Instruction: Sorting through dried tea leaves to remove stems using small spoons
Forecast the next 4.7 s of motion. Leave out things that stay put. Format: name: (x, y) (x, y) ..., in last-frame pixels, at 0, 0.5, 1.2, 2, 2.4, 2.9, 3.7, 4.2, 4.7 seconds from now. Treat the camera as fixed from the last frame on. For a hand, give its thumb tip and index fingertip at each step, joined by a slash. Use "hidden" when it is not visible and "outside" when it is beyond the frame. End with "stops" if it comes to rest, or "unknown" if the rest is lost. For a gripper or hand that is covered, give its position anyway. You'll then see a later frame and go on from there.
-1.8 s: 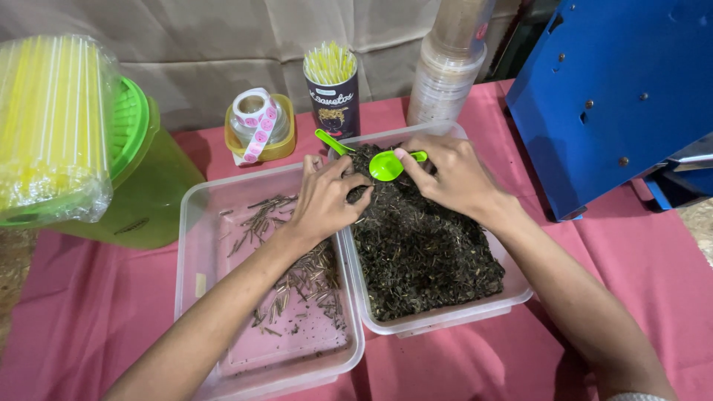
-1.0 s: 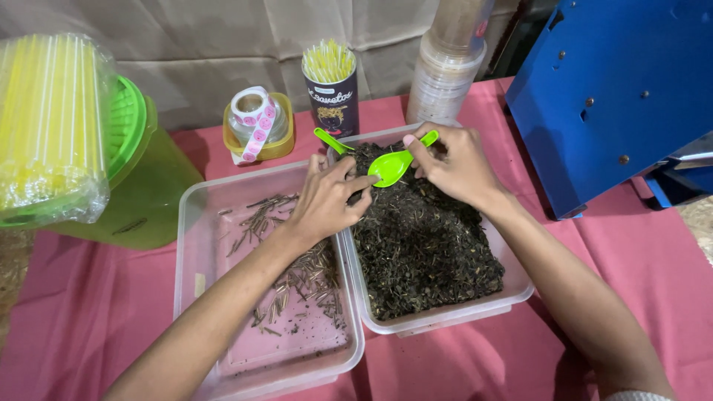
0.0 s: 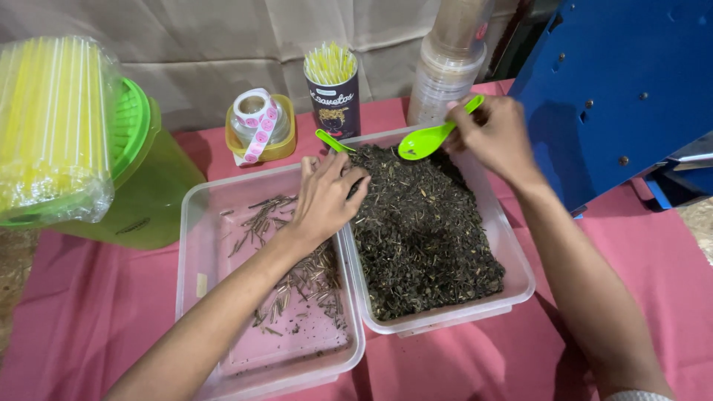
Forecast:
green plastic spoon: (435, 134) (463, 158) (452, 164) (412, 166) (412, 164) (409, 167) (398, 159) stops
left hand: (367, 180)/(362, 179) (371, 184)/(357, 189) (372, 185)/(360, 186) (386, 200)/(388, 182) (383, 198)/(382, 190) (384, 201)/(390, 189) (381, 192)/(386, 170) (376, 189)/(382, 176) (376, 189)/(379, 182)
right hand: (453, 110)/(444, 123) (474, 126)/(475, 144) (452, 134)/(453, 153) (417, 136)/(417, 154) (419, 136)/(419, 153) (415, 142)/(416, 158) (410, 143)/(409, 154) (407, 150)/(404, 162) (408, 148)/(403, 158)

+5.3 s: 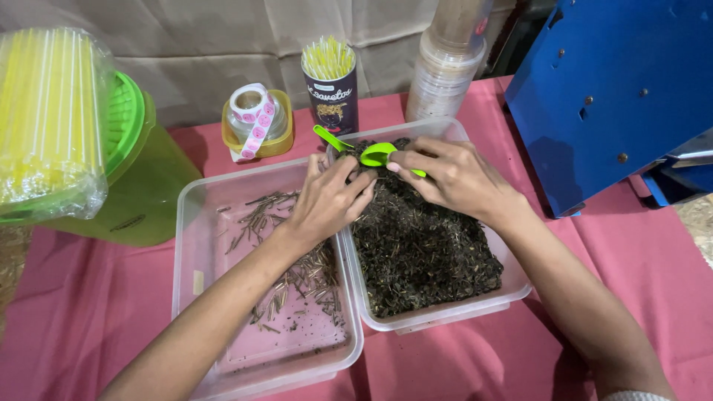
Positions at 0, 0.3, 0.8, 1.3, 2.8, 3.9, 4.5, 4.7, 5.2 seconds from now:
green plastic spoon: (385, 157) (385, 155) (398, 162) (341, 169) (399, 158) (436, 136) (418, 174) (438, 134) (401, 141)
left hand: (370, 185)/(369, 183) (372, 183)/(365, 183) (376, 182)/(377, 178) (323, 197)/(323, 192) (352, 168)/(359, 161) (372, 198)/(381, 193) (358, 193)/(370, 177) (355, 202)/(362, 196) (361, 207)/(365, 206)
right hand: (396, 166)/(397, 166) (396, 167)/(388, 161) (408, 142)/(404, 157) (349, 145)/(345, 166) (402, 164)/(402, 169) (442, 129)/(444, 133) (412, 169)/(415, 172) (444, 131)/(446, 129) (408, 141)/(404, 146)

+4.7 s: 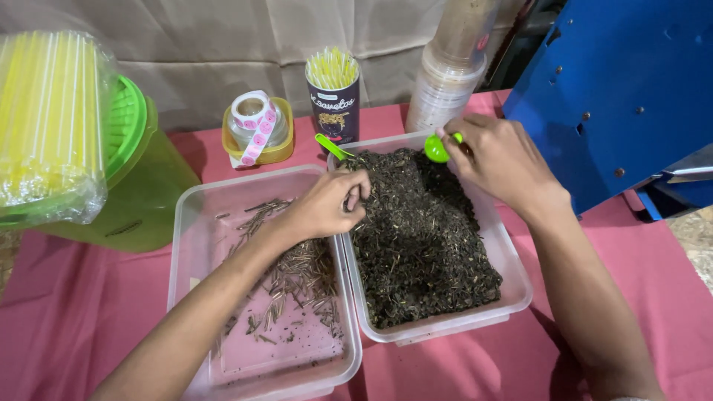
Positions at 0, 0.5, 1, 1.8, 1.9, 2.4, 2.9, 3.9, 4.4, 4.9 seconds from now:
green plastic spoon: (441, 146) (405, 152) (408, 173) (449, 176) (441, 176) (442, 188) (434, 287) (440, 220) (397, 259) (435, 172)
left hand: (357, 212)/(364, 206) (362, 217)/(367, 216) (365, 178)/(372, 171) (382, 195)/(381, 193) (380, 194)/(379, 191) (378, 178)/(377, 182) (377, 186)/(377, 190) (375, 179)/(381, 184) (376, 177)/(380, 183) (369, 175)/(380, 167)
right hand: (447, 143)/(449, 142) (411, 152)/(407, 158) (419, 181)/(408, 183) (448, 155)/(462, 172) (443, 156)/(456, 172) (445, 185)/(447, 180) (423, 291)/(445, 294) (439, 199)/(447, 215) (401, 251)/(391, 260) (435, 166)/(437, 177)

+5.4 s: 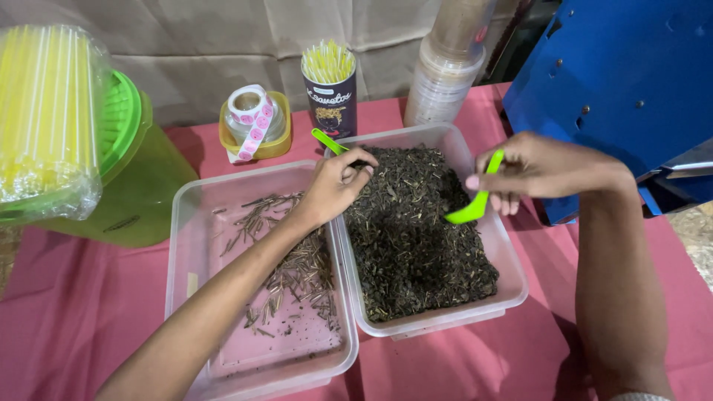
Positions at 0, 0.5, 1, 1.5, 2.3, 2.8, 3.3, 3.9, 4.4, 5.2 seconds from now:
green plastic spoon: (479, 200) (436, 195) (427, 161) (435, 147) (432, 171) (447, 169) (437, 175) (436, 168) (432, 171) (442, 159)
left hand: (370, 174)/(378, 169) (369, 181)/(380, 173) (371, 187)/(376, 180) (370, 184)/(375, 174) (360, 172)/(364, 173) (363, 186)/(372, 190) stops
right hand: (468, 187)/(490, 210) (436, 180)/(441, 180) (435, 154)/(433, 140) (453, 152)/(443, 146) (443, 161)/(445, 156) (458, 163)/(460, 157) (444, 169)/(447, 163) (442, 165)/(447, 161) (439, 165)/(444, 160) (458, 149)/(451, 149)

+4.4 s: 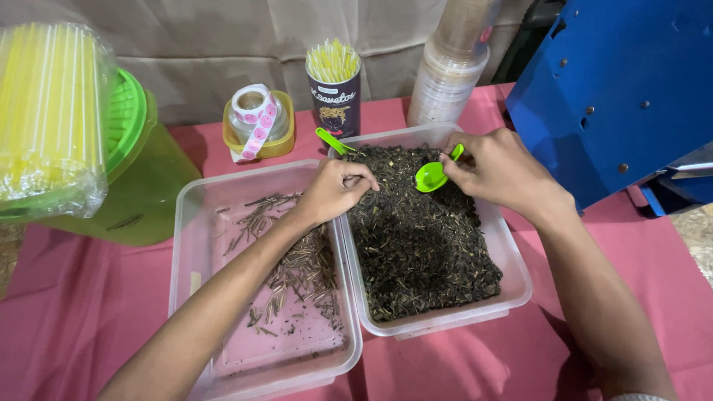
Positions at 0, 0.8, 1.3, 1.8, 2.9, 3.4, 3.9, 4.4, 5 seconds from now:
green plastic spoon: (438, 172) (448, 160) (427, 180) (424, 185) (427, 177) (421, 181) (421, 182) (394, 179) (325, 221)
left hand: (370, 190)/(379, 196) (370, 188)/(380, 194) (368, 189)/(378, 182) (370, 195)/(375, 186) (372, 178)/(376, 168) (381, 191)/(384, 179) (386, 186)/(389, 180) (366, 180)/(373, 178) (287, 241)/(292, 234)
right hand: (444, 166)/(450, 160) (464, 150)/(457, 150) (438, 168)/(436, 167) (435, 175)/(432, 173) (438, 166)/(438, 167) (432, 172)/(430, 171) (430, 170)/(429, 169) (409, 171)/(406, 166) (339, 212)/(337, 213)

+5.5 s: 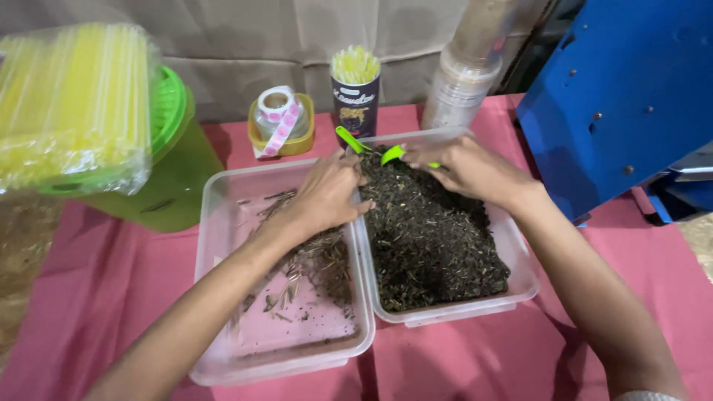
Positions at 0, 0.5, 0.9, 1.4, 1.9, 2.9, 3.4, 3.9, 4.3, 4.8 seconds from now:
green plastic spoon: (401, 154) (446, 162) (420, 155) (424, 140) (411, 142) (409, 146) (407, 154) (364, 170) (386, 137) (403, 140)
left hand: (368, 206)/(363, 186) (387, 186)/(388, 180) (367, 167)/(381, 154) (367, 175)/(375, 168) (376, 175)/(378, 168) (382, 171)/(386, 163) (383, 175)/(385, 168) (349, 197)/(348, 192) (362, 187)/(361, 184) (370, 184)/(371, 178)
right hand: (419, 168)/(402, 165) (453, 164)/(445, 153) (419, 145)/(419, 147) (430, 110)/(435, 129) (415, 138)/(418, 130) (418, 139)/(417, 131) (411, 140)/(409, 135) (370, 159)/(365, 152) (396, 135)/(392, 130) (410, 142)/(408, 141)

